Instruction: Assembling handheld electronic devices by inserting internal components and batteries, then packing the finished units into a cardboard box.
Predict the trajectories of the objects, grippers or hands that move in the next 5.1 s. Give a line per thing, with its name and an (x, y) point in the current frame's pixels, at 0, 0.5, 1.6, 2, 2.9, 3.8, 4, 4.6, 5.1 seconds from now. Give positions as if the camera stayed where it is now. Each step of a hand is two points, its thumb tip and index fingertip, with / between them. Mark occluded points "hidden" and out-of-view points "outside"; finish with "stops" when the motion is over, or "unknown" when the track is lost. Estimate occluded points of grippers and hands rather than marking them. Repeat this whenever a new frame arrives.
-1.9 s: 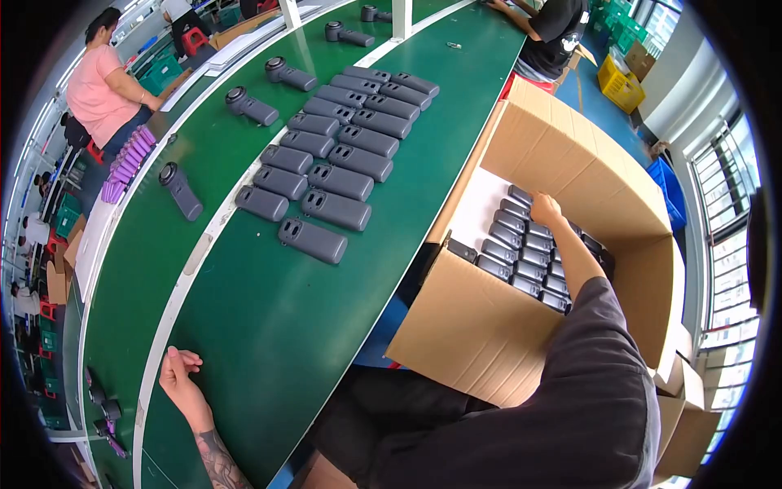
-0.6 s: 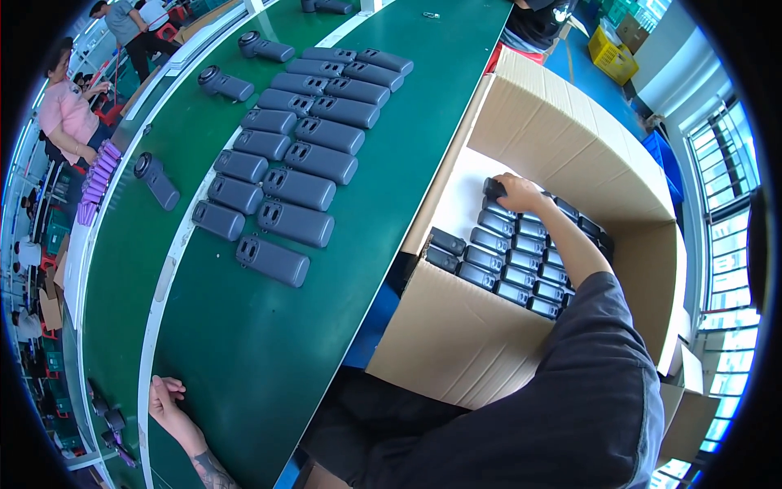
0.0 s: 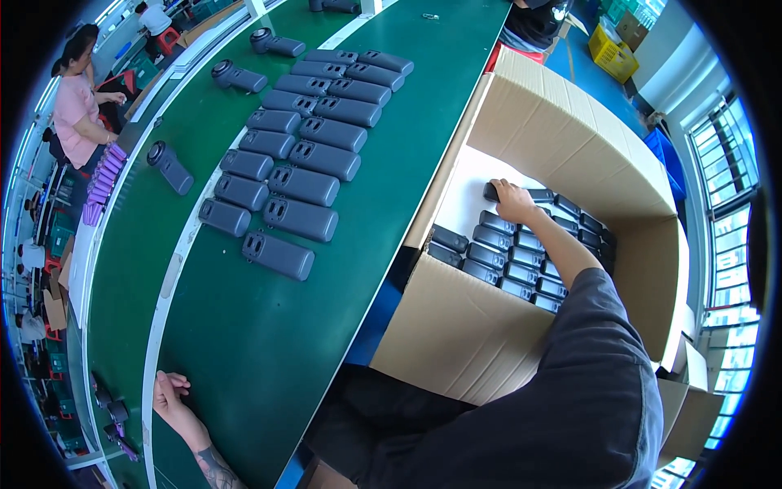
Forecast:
dark gray handle cover: (494, 192) (491, 206) (480, 229) (510, 185) (183, 334) (181, 303) (184, 312) (171, 252) (158, 276)
handheld fan with purple batteries: (117, 416) (117, 416) (117, 416) (117, 416) (117, 416) (117, 416) (117, 416) (116, 369) (91, 373)
left hand: (157, 374)/(180, 383) (157, 374)/(178, 382) (162, 372)/(185, 382) (171, 368)/(193, 380) (222, 392)/(182, 372) (173, 393)/(154, 382) (148, 377)/(130, 377) (140, 335)/(126, 345) (97, 368)/(98, 347)
right hand: (505, 203)/(493, 182) (500, 216)/(492, 194) (495, 240)/(484, 216) (508, 195)/(517, 168) (205, 354)/(176, 309) (189, 317)/(184, 279) (192, 324)/(194, 287) (161, 251)/(166, 255) (156, 258)/(152, 258)

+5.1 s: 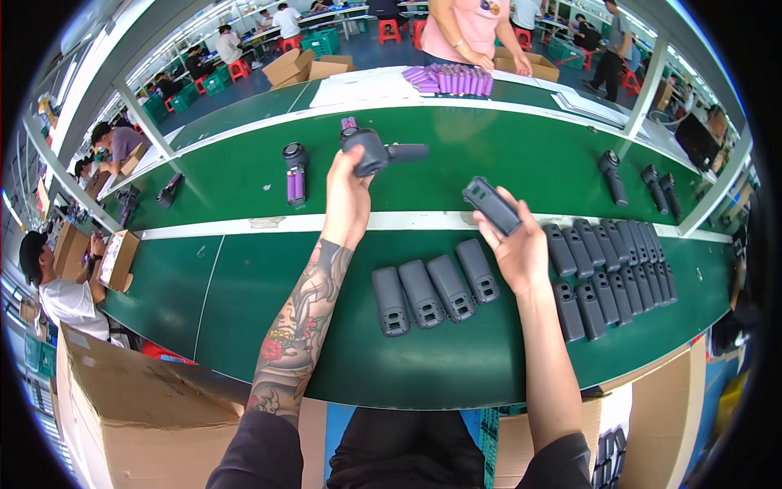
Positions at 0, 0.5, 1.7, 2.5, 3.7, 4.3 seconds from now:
dark gray handle cover: (491, 205) (469, 215) (489, 215) (521, 213) (585, 182) (585, 182)
dark gray handle cover: (478, 270) (478, 270) (478, 270) (478, 270) (514, 205) (478, 218)
handheld fan with purple batteries: (379, 153) (433, 188) (475, 188) (519, 199) (584, 173) (584, 173)
handheld fan with purple batteries: (349, 130) (349, 130) (349, 130) (349, 130) (449, 184) (475, 190)
left hand: (355, 151)/(369, 145) (384, 153)/(423, 159) (483, 224)/(480, 189) (431, 164)/(413, 152) (408, 152)/(435, 157) (457, 182)/(466, 177)
right hand: (519, 205)/(500, 192) (471, 237)/(465, 199) (471, 236)/(474, 210) (510, 216)/(495, 218) (518, 209)/(510, 201) (472, 238)/(479, 209)

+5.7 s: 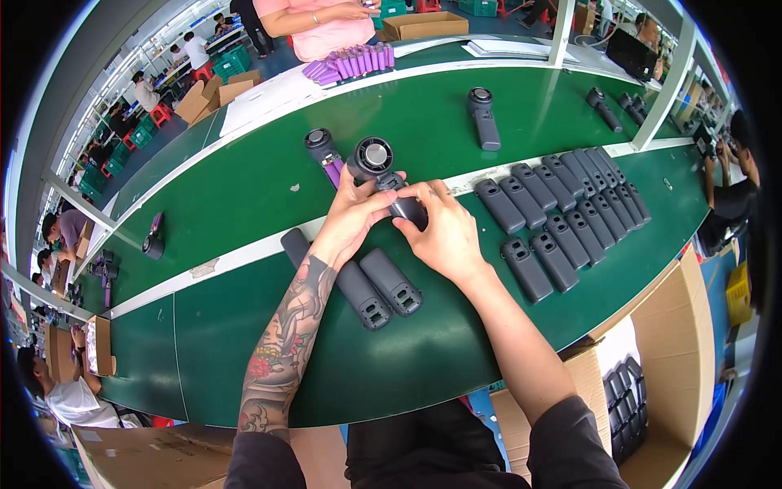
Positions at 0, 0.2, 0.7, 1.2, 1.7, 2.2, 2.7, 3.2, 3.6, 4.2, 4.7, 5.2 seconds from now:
dark gray handle cover: (296, 247) (296, 247) (296, 247) (296, 247) (299, 264) (392, 172) (436, 199) (422, 194) (412, 189) (405, 191) (401, 194) (401, 173)
dark gray handle cover: (404, 203) (406, 201) (411, 199) (411, 194) (433, 192) (496, 127) stops
handheld fan with purple batteries: (386, 178) (390, 178) (392, 176) (398, 168) (430, 174) (491, 115) stops
handheld fan with purple batteries: (325, 155) (325, 155) (325, 155) (325, 155) (325, 155) (325, 155) (401, 130) (379, 160) (396, 160) (396, 162) (385, 168) (392, 161)
handheld fan with purple batteries: (154, 237) (154, 237) (154, 237) (154, 237) (154, 237) (154, 237) (154, 237) (154, 237) (154, 237) (154, 237) (154, 237) (209, 198)
left hand: (391, 197)/(377, 162) (395, 197)/(382, 159) (403, 203)/(399, 166) (393, 196)/(392, 173) (311, 230)/(295, 226) (343, 155)/(363, 162) (406, 150)/(384, 153) (362, 163)/(376, 164) (380, 172)/(394, 160) (407, 192)/(408, 172) (398, 191)/(397, 189) (242, 196)/(219, 194)
right hand: (410, 224)/(411, 198) (408, 222)/(412, 195) (408, 219)/(409, 181) (404, 214)/(403, 183) (427, 194)/(412, 183) (401, 202)/(406, 166) (448, 178)/(436, 173) (418, 190)/(411, 177) (406, 203)/(413, 167) (401, 215)/(406, 172) (400, 214)/(395, 183) (404, 197)/(395, 193)

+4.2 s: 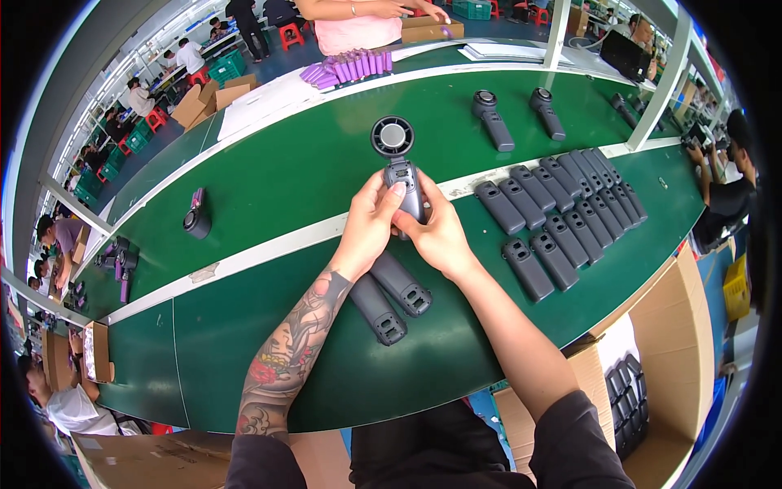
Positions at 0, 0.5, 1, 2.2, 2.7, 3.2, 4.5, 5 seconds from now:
dark gray handle cover: (406, 193) (402, 196) (401, 176) (438, 131) stops
dark gray handle cover: (401, 285) (401, 285) (401, 285) (430, 192) (368, 214) (366, 218) (375, 216) (402, 224)
handheld fan with purple batteries: (398, 165) (387, 171) (392, 164) (428, 121) stops
handheld fan with purple batteries: (197, 215) (197, 215) (210, 201) (264, 234) (290, 210) (303, 206) (347, 193) (371, 216)
left hand: (409, 194)/(409, 175) (400, 193)/(398, 192) (241, 200)/(218, 197) (332, 184)/(350, 178) (348, 201)/(354, 183) (365, 214)/(361, 182) (392, 222)/(380, 192) (315, 190)/(337, 197)
right hand: (402, 218)/(407, 174) (402, 217)/(397, 186) (406, 199)/(397, 196) (447, 183)/(436, 175) (400, 222)/(389, 193) (386, 238)/(377, 213) (388, 241)/(382, 206) (412, 204)/(399, 209)

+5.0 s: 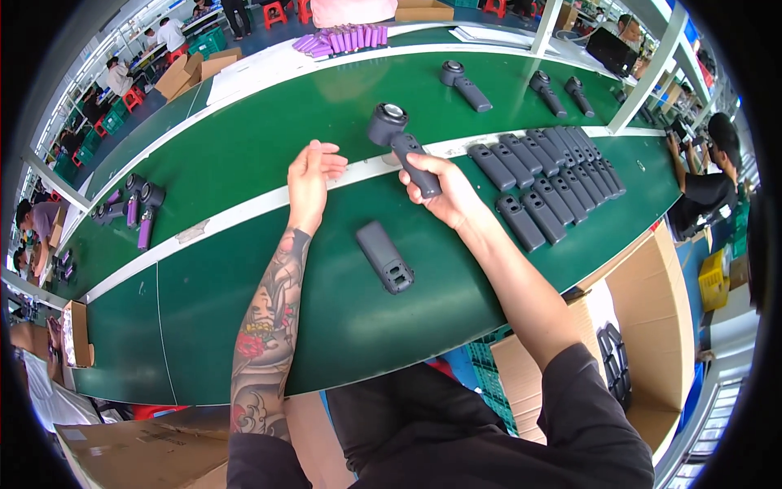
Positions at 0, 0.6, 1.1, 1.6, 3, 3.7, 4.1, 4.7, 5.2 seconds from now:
dark gray handle cover: (385, 257) (385, 257) (385, 257) (385, 257) (385, 164) (372, 192) (371, 186) (391, 177) (418, 109)
dark gray handle cover: (415, 165) (390, 149) (382, 151) (469, 111) stops
handheld fan with purple batteries: (401, 144) (369, 132) (370, 134) (459, 101) stops
handheld fan with purple batteries: (149, 214) (149, 214) (149, 214) (149, 214) (348, 161) (363, 163) (349, 164) (376, 157) (413, 98)
left hand: (317, 143)/(338, 152) (313, 144)/(326, 150) (313, 149)/(325, 151) (225, 180)/(202, 172) (332, 162)/(349, 156) (364, 177)/(368, 163) (382, 195)/(373, 173) (335, 170)/(345, 165) (341, 170)/(352, 194)
right hand: (415, 157)/(402, 161) (403, 151)/(393, 157) (397, 159)/(389, 167) (400, 235)/(386, 194) (396, 188)/(389, 159) (378, 202)/(384, 155) (378, 211)/(368, 161) (398, 188)/(375, 177) (407, 186)/(395, 167)

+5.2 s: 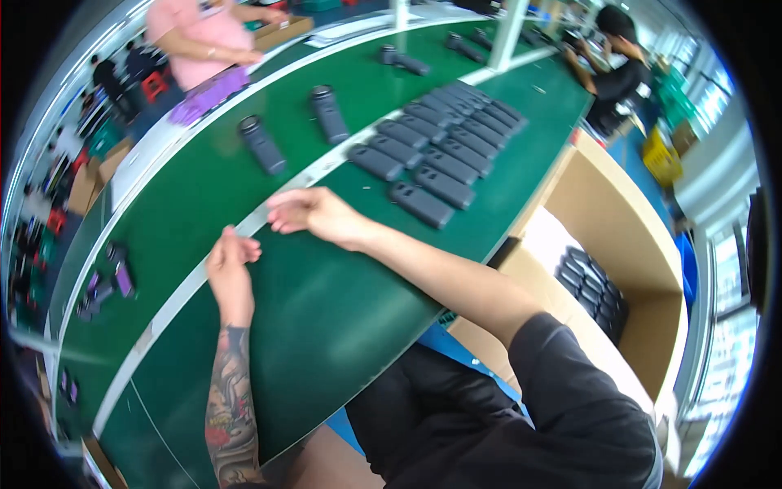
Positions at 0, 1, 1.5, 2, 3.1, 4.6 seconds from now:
stack of dark gray handle covers: hidden (489, 262) (496, 259) hidden hidden (289, 242)
left hand: (225, 233)/(244, 251) (238, 239)/(246, 259) (242, 242)/(251, 260) (248, 240)/(257, 257) unknown
right hand: (288, 220)/(272, 207) (487, 280)/(493, 257) (496, 268)/(497, 256) (482, 277)/(486, 266) (501, 282)/(488, 272) (284, 252)/(289, 228)

